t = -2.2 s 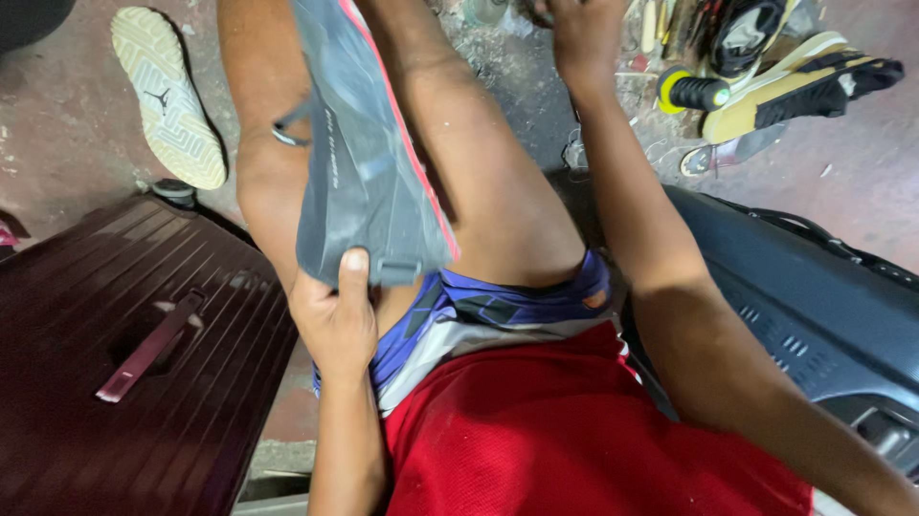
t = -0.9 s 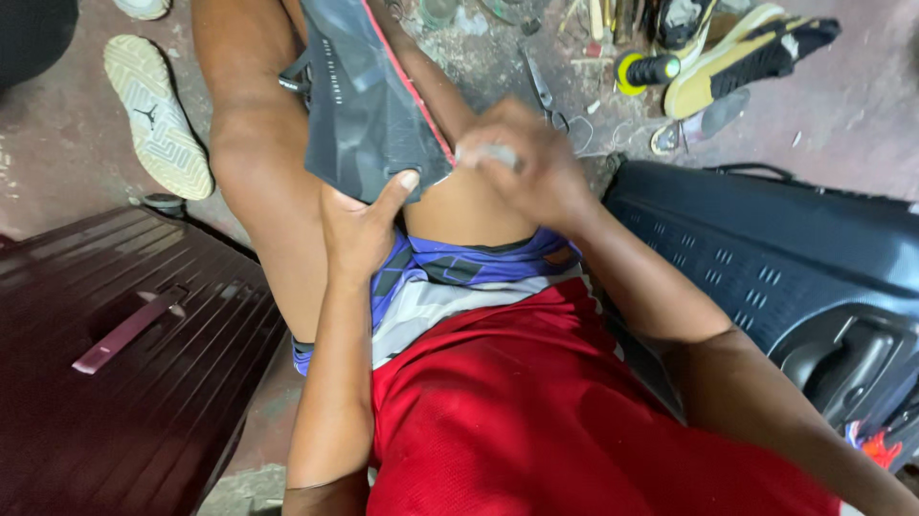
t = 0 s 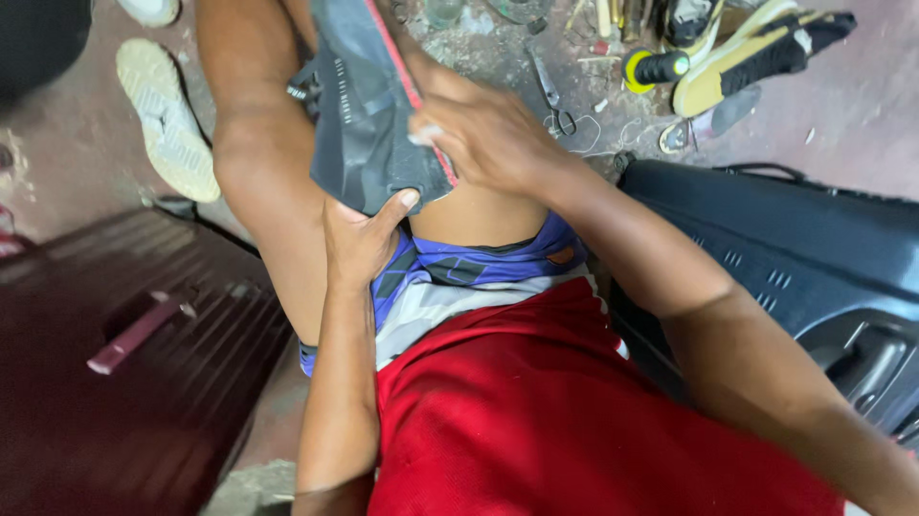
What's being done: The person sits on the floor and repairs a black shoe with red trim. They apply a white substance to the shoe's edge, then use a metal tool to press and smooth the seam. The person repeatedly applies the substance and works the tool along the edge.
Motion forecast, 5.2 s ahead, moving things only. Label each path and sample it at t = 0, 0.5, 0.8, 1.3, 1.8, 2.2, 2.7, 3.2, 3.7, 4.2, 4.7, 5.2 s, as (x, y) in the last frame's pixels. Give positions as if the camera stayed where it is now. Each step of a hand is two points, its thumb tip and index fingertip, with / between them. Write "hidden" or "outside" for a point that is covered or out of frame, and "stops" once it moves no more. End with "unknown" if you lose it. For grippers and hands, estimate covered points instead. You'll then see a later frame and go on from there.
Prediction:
black shoe with red trim: (368, 100) (362, 105) (370, 108) (377, 114) (383, 112) (406, 125) (409, 124) (412, 131) (411, 131) (416, 124) (403, 137) (400, 163)
small white cloth: (427, 135) (442, 179) (456, 170) (459, 192) (464, 201) (460, 130) (477, 164) (471, 96) (476, 76) (479, 18) (476, 173) (498, 190)
left hand: (413, 196)/(386, 149) (408, 190)/(376, 140) (407, 188)/(377, 142) (414, 186)/(381, 138) (420, 191)/(387, 135) (433, 215)/(418, 171) (433, 218)/(408, 159) (430, 225)/(407, 164) (431, 227)/(405, 173) (433, 228)/(409, 173) (432, 229)/(405, 174) (422, 242)/(389, 160)
right hand: (421, 139)/(415, 129) (442, 176)/(435, 170) (456, 179)/(446, 162) (447, 188)/(440, 181) (459, 190)/(449, 184) (450, 136)/(443, 127) (466, 166)/(461, 158) (461, 93)/(453, 89) (472, 96)/(462, 94) (463, 31)/(461, 4) (465, 183)/(457, 176) (481, 210)/(478, 205)

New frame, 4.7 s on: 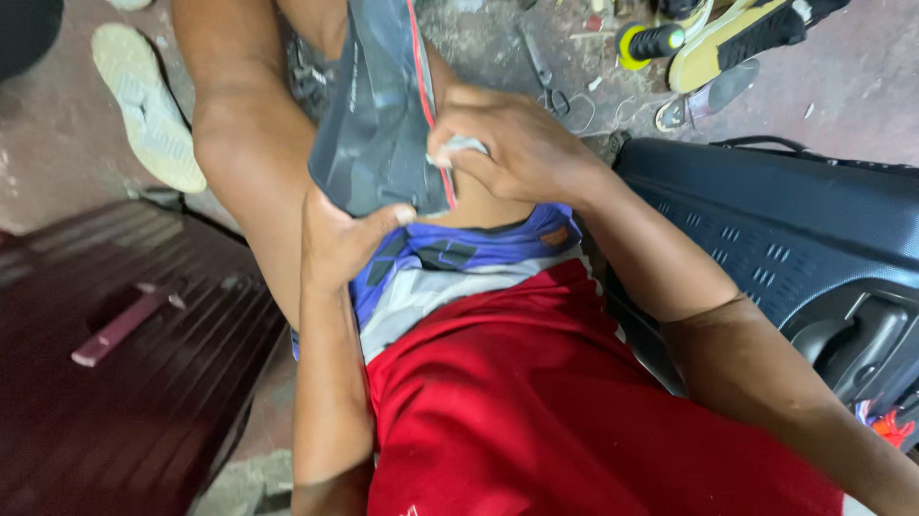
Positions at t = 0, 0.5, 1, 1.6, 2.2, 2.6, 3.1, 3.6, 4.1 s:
black shoe with red trim: (381, 112) (375, 138) (329, 195) (327, 210) (345, 252) (352, 209) (332, 202) (356, 194) (364, 186)
small white cloth: (459, 146) (482, 162) (449, 164) (461, 175) (461, 211) (453, 160) (439, 180) (439, 174) (464, 147)
left hand: (417, 209)/(385, 152) (404, 222)/(364, 136) (377, 263)/(321, 193) (369, 290)/(299, 189) (332, 280)/(313, 262) (367, 226)/(329, 185) (354, 221)/(298, 185) (379, 193)/(335, 169) (388, 199)/(331, 173)
right hand: (448, 158)/(440, 151) (465, 186)/(461, 180) (420, 182)/(416, 175) (448, 195)/(442, 189) (476, 228)/(457, 198) (426, 167)/(424, 148) (415, 184)/(407, 167) (422, 189)/(424, 162) (443, 164)/(430, 150)

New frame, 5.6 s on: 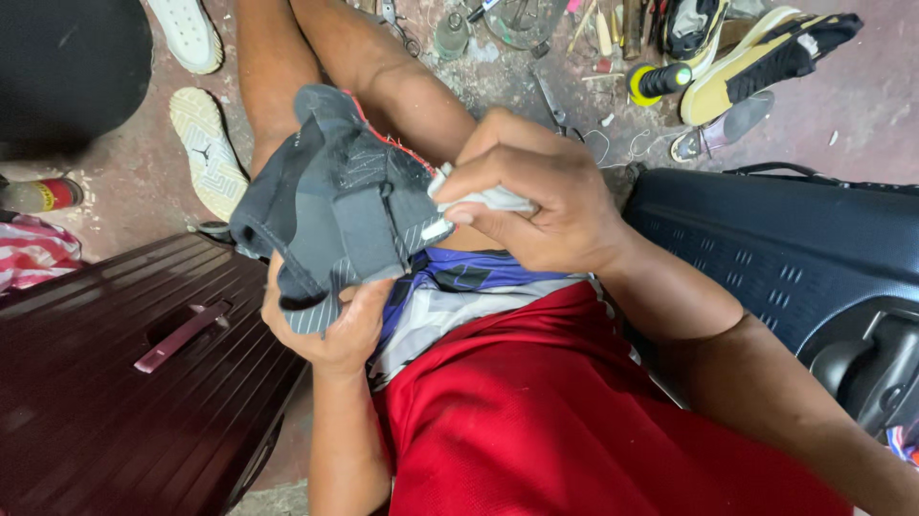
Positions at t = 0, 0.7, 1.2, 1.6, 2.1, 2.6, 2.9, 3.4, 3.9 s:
black shoe with red trim: (337, 198) (350, 201) (358, 216) (385, 190) (402, 176) (400, 160) (399, 159) (408, 152) (408, 158)
small white cloth: (481, 195) (492, 198) (464, 209) (461, 180) (460, 177) (459, 134) (449, 188) (453, 178) (458, 144)
left hand: (385, 263)/(322, 228) (394, 251)/(360, 249) (389, 229)/(342, 206) (376, 188)/(356, 152) (389, 147)/(379, 125) (385, 120)/(372, 104) (389, 111)/(380, 96) (395, 108)/(378, 92) (400, 114)/(376, 89)
right hand: (459, 210)/(454, 194) (468, 203)/(461, 191) (439, 214)/(432, 194) (439, 198)/(429, 178) (448, 176)/(439, 166) (452, 158)/(442, 139) (437, 188)/(431, 184) (452, 197)/(445, 195) (445, 155)/(444, 144)

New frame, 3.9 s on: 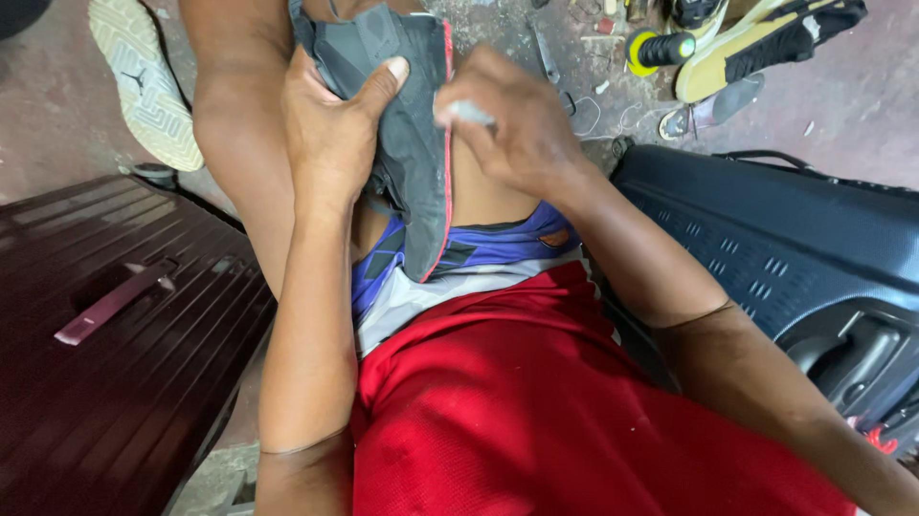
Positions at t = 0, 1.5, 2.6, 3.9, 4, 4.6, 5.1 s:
black shoe with red trim: (405, 122) (411, 91) (389, 61) (442, 118) (446, 121) (439, 118) (443, 113)
small white cloth: (465, 112) (498, 81) hidden hidden hidden hidden hidden
metal scissors: (551, 69) (551, 69) (542, 72) (564, 126) (566, 134) (567, 118) (564, 116)
left hand: (399, 67)/(372, 32) (398, 83)/(373, 43) (397, 64)/(368, 27) (459, 81)/(393, 42) (465, 75)/(401, 28) (453, 84)/(393, 51) (457, 74)/(396, 22)
right hand: (449, 124)/(449, 111) (491, 85)/(500, 72) (532, 61)/(549, 37) (507, 123)/(514, 107) (501, 125)/(498, 89) (504, 120)/(498, 89) (496, 116)/(504, 95)

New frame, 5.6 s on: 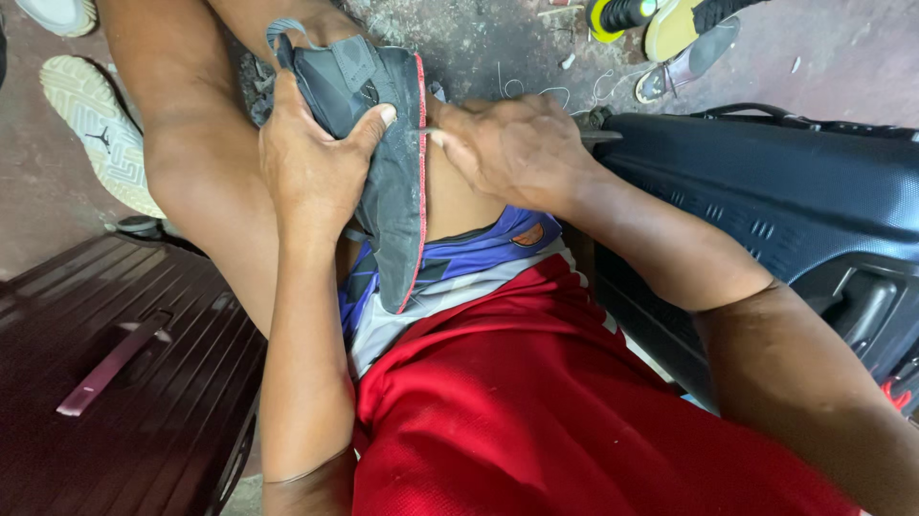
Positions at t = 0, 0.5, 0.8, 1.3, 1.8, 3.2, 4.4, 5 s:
metal scissors: (513, 133) (509, 133) (509, 137) (509, 141) (508, 142) (512, 168) stops
left hand: (388, 114)/(316, 79) (383, 109)/(325, 74) (384, 107)/(326, 72) (387, 105)/(326, 70) (389, 106)/(332, 77) (380, 110)/(304, 55) (388, 105)/(306, 51) (384, 111)/(309, 61)
right hand: (441, 145)/(427, 100) (440, 145)/(426, 100) (447, 150)/(424, 98) (445, 157)/(426, 103) (438, 152)/(442, 131) (444, 193)/(448, 179) (447, 187)/(454, 176) (442, 183)/(456, 176)

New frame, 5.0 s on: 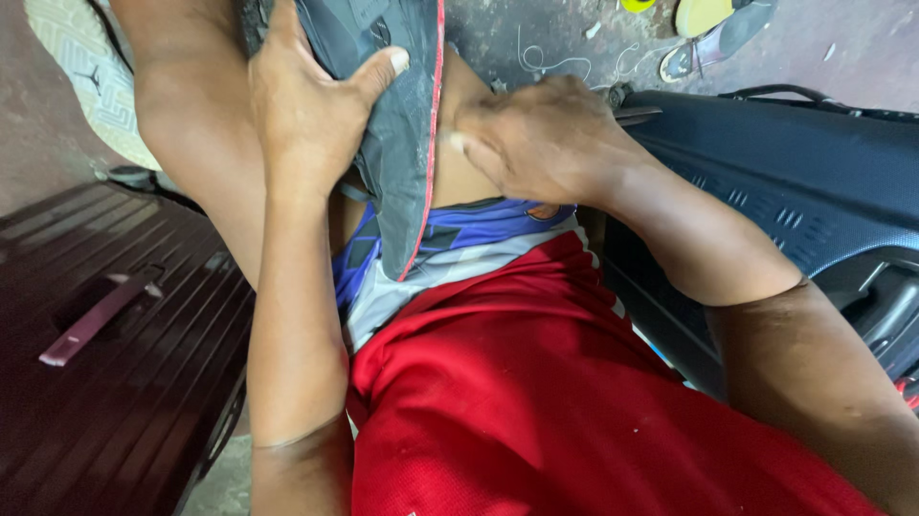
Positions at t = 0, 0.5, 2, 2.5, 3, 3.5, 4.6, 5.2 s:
black shoe with red trim: (393, 100) (362, 109) (366, 139) (366, 146) (345, 123) (308, 134) (318, 126) (319, 129)
metal scissors: (540, 126) (526, 146) (547, 143) (558, 118) (547, 134) (529, 129) (526, 139) (533, 121)
left hand: (402, 57)/outside (373, 91)/(283, 1) (385, 141)/(273, 55) (391, 161)/(265, 55) (376, 186)/(296, 103) (337, 154)/(246, 118) (347, 140)/(265, 115) (349, 141)/(266, 111)
right hand: (460, 144)/(475, 138) (455, 172)/(472, 159) (468, 147)/(491, 133) (468, 122)/(500, 110) (474, 130)/(484, 119) (447, 133)/(471, 118) (443, 135)/(471, 124) (454, 124)/(474, 112)

